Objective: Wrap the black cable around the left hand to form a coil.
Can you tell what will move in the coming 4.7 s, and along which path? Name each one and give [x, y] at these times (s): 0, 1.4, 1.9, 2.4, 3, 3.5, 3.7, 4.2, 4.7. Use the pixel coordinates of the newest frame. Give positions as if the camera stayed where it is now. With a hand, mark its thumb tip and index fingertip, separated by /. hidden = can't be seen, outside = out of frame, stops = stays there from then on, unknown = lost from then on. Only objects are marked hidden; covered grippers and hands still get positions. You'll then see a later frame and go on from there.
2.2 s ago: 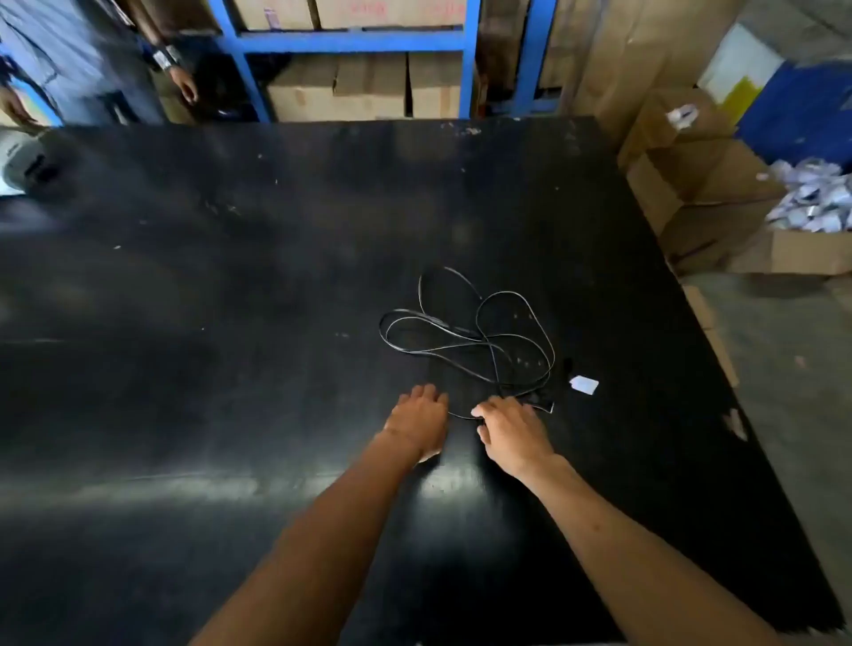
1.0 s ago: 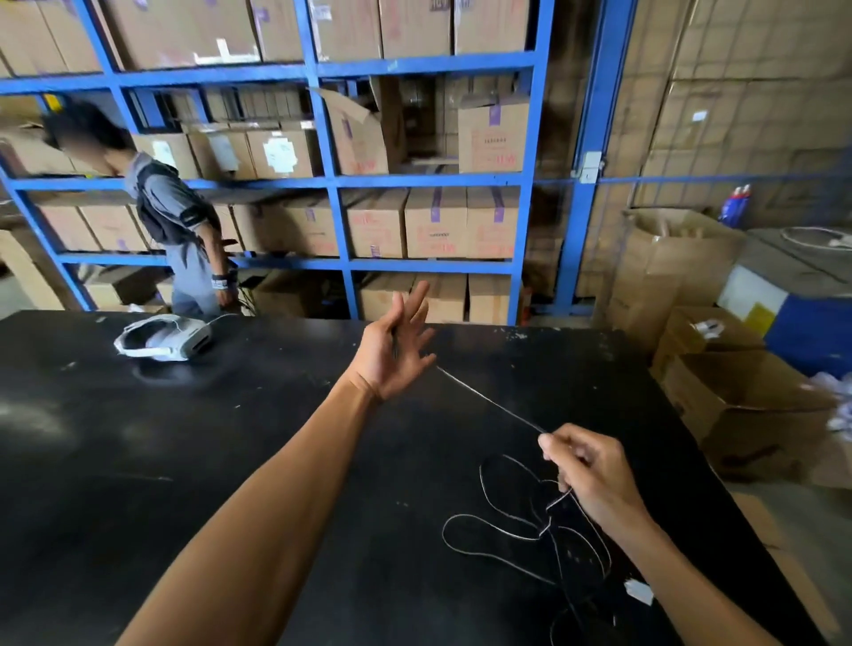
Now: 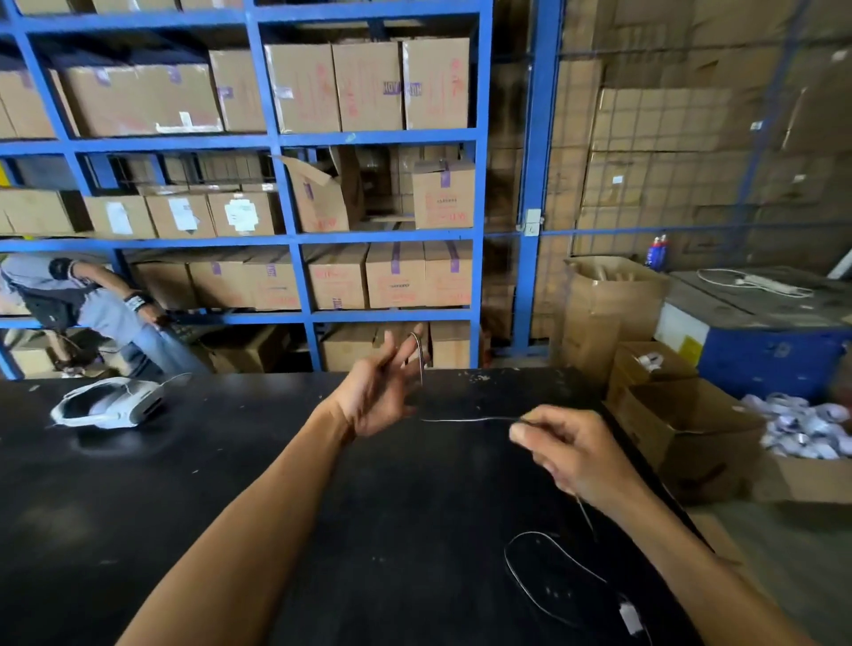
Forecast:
black cable: [486, 420] [500, 375] [422, 370] [464, 303] [500, 390] [417, 327] [434, 380] [466, 317] [437, 370]
left hand: [398, 331]/[431, 330] [467, 330]/[520, 334] [413, 336]/[436, 351] [427, 268]/[482, 255] [482, 353]/[526, 371] [393, 291]/[436, 287] [428, 345]/[455, 358] [436, 283]/[492, 275] [423, 331]/[455, 344]
right hand: [513, 432]/[513, 449] [505, 339]/[502, 349] [506, 356]/[503, 368] [478, 381]/[471, 398] [520, 270]/[516, 289] [487, 414]/[484, 437] [522, 332]/[519, 348] [489, 379]/[472, 381] [516, 328]/[517, 338]

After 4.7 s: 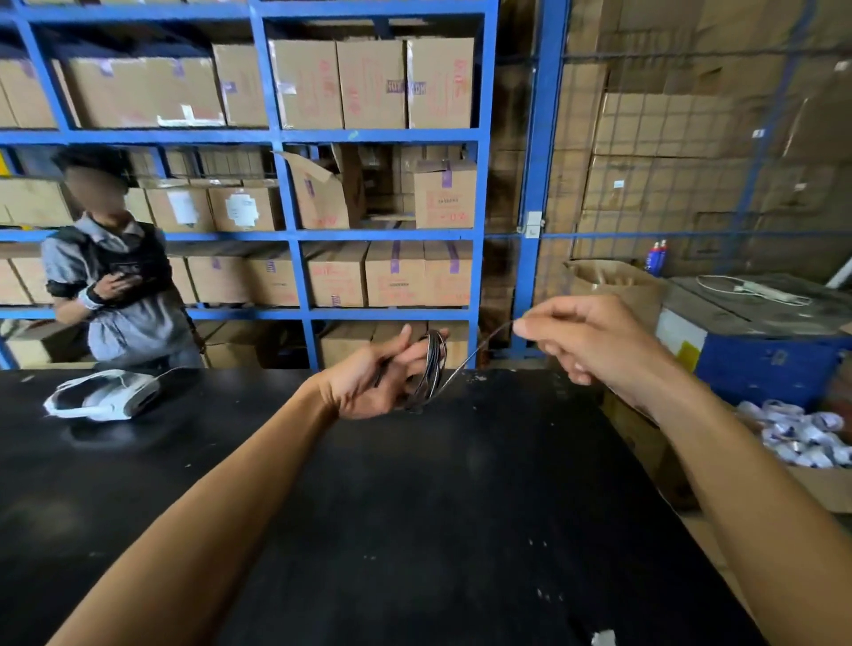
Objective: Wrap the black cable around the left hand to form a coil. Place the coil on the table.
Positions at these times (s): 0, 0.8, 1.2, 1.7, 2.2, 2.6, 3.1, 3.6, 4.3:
black cable: [433, 368] [421, 332] [482, 395] [450, 313] [476, 370] [477, 388] [464, 389] [477, 390] [513, 444]
left hand: [419, 327]/[451, 342] [400, 295]/[443, 297] [471, 356]/[507, 377] [416, 274]/[464, 266] [453, 317]/[498, 333] [460, 322]/[461, 376] [443, 322]/[436, 380] [459, 337]/[474, 368] [472, 370]/[511, 400]
right hand: [513, 325]/[514, 336] [480, 409]/[474, 421] [497, 327]/[500, 323] [478, 394]/[467, 375] [485, 368]/[485, 346] [496, 334]/[499, 327] [490, 328]/[465, 349] [511, 328]/[488, 332] [540, 378]/[525, 389]

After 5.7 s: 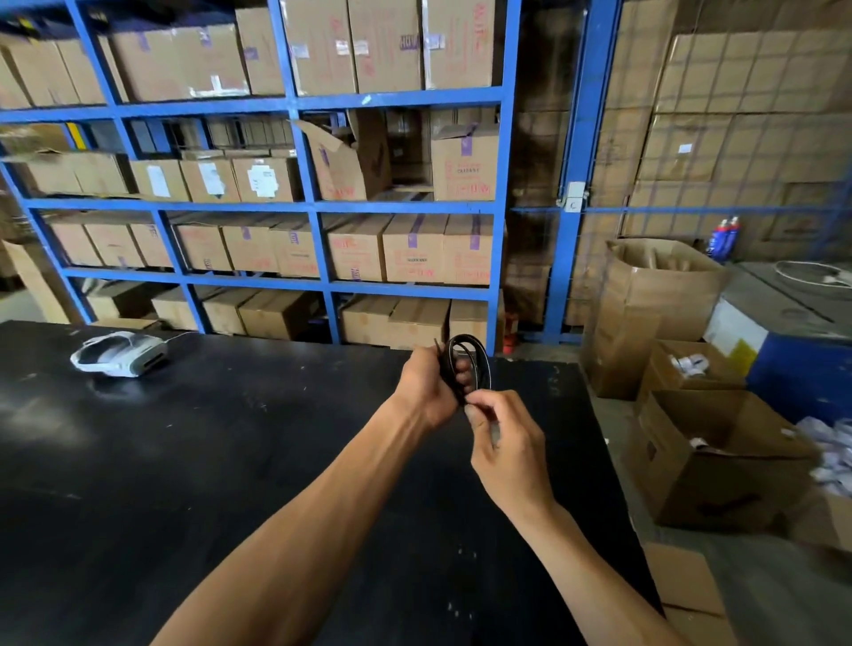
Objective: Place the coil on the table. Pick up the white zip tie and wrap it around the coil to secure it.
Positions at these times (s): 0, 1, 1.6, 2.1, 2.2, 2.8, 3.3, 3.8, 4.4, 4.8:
black cable: [469, 373] [466, 449] [449, 467] [389, 577] [380, 595] outside outside outside [392, 590] [397, 597]
black tie with white tag: outside outside outside outside outside outside hidden hidden [434, 626] [434, 626]
left hand: [445, 350]/[453, 356] [454, 360]/[463, 427] [440, 433]/[451, 445] [375, 560]/[379, 572] [364, 580]/[368, 593] [377, 636]/outside outside [385, 638]/outside [377, 578]/[385, 589] [382, 588]/[391, 594]
right hand: [474, 411]/[474, 397] [469, 414]/[462, 376] [461, 428]/[457, 421] [467, 600]/[461, 594] outside outside outside [432, 639]/[439, 635] [474, 623]/[459, 610] outside

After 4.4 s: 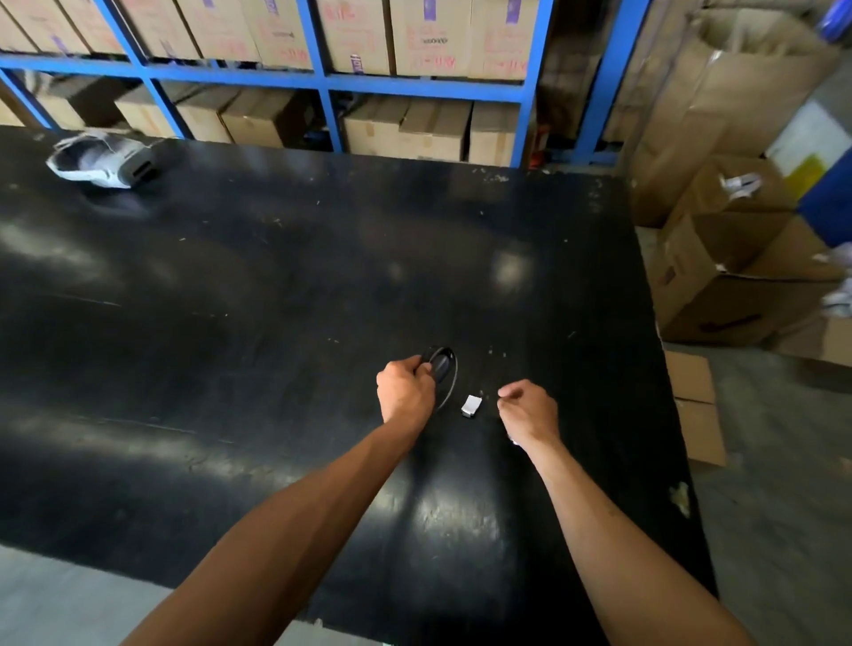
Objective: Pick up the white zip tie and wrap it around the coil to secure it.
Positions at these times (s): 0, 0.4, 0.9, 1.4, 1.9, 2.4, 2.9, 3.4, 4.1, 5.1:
black cable: [438, 377] [441, 383] [456, 396] [474, 349] [489, 299] [494, 285] [504, 288] [497, 297] [501, 302] [449, 355]
black tie with white tag: [521, 438] [521, 438] [513, 442] [478, 338] [507, 278] [514, 259] [512, 271] [520, 275] [524, 286] [455, 376]
left hand: [424, 368]/[431, 376] [427, 376]/[435, 381] [442, 388]/[450, 396] [464, 328]/[466, 322] [493, 278]/[500, 284] [509, 250]/[505, 270] [515, 255]/[518, 263] [509, 273]/[515, 275] [493, 285]/[496, 283] [446, 334]/[434, 355]
right hand: [511, 403]/[497, 393] [522, 444]/[522, 428] [505, 451]/[513, 453] [481, 338]/[489, 341] [511, 286]/[525, 274] [503, 271]/[518, 261] [512, 277]/[516, 251] [532, 239]/[517, 270] [532, 265]/[548, 256] [492, 359]/[488, 341]

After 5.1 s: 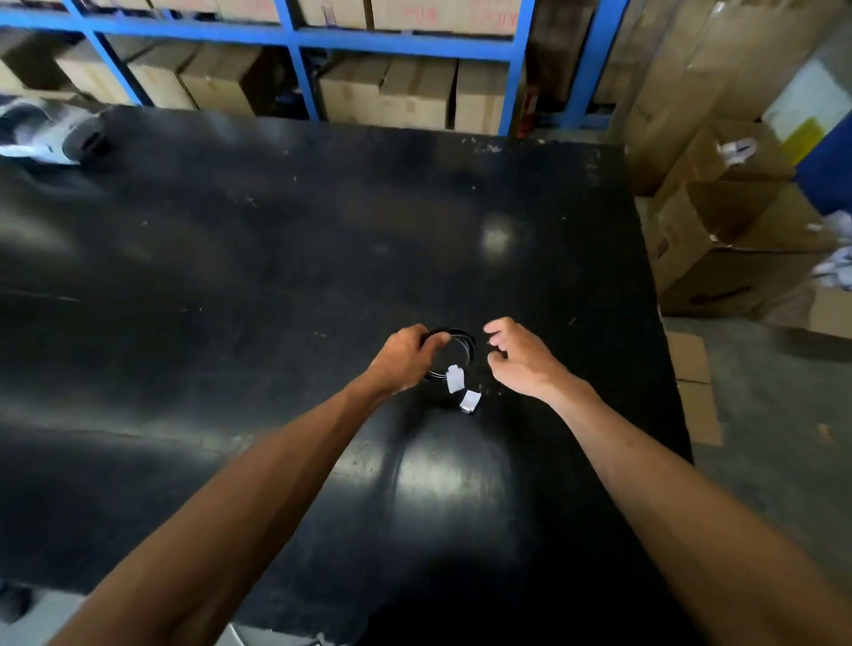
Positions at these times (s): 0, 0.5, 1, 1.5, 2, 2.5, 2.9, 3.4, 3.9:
black cable: [449, 354] [437, 367] [465, 342] [464, 360] [464, 310] [482, 299] [509, 316] [497, 310] [488, 315]
black tie with white tag: [455, 378] [444, 386] [472, 367] [483, 385] [479, 344] [499, 333] [517, 352] [508, 348] [509, 351]
black tie with white tag: [470, 401] [471, 390] [485, 345] [482, 350] [481, 300] [530, 283] [529, 255] [518, 270] [504, 290]
left hand: [445, 332]/[432, 354] [440, 349]/[432, 369] [484, 334]/[473, 342] [477, 339]/[473, 338] [475, 287]/[468, 301] [487, 286]/[477, 299] [523, 303]/[517, 312] [493, 283]/[498, 281] [486, 286]/[497, 287]
right hand: [495, 357]/[489, 336] [475, 394]/[477, 389] [488, 353]/[496, 341] [492, 342]/[497, 338] [480, 303]/[481, 314] [523, 298]/[521, 285] [521, 266]/[512, 264] [514, 280]/[503, 268] [499, 308]/[500, 268]

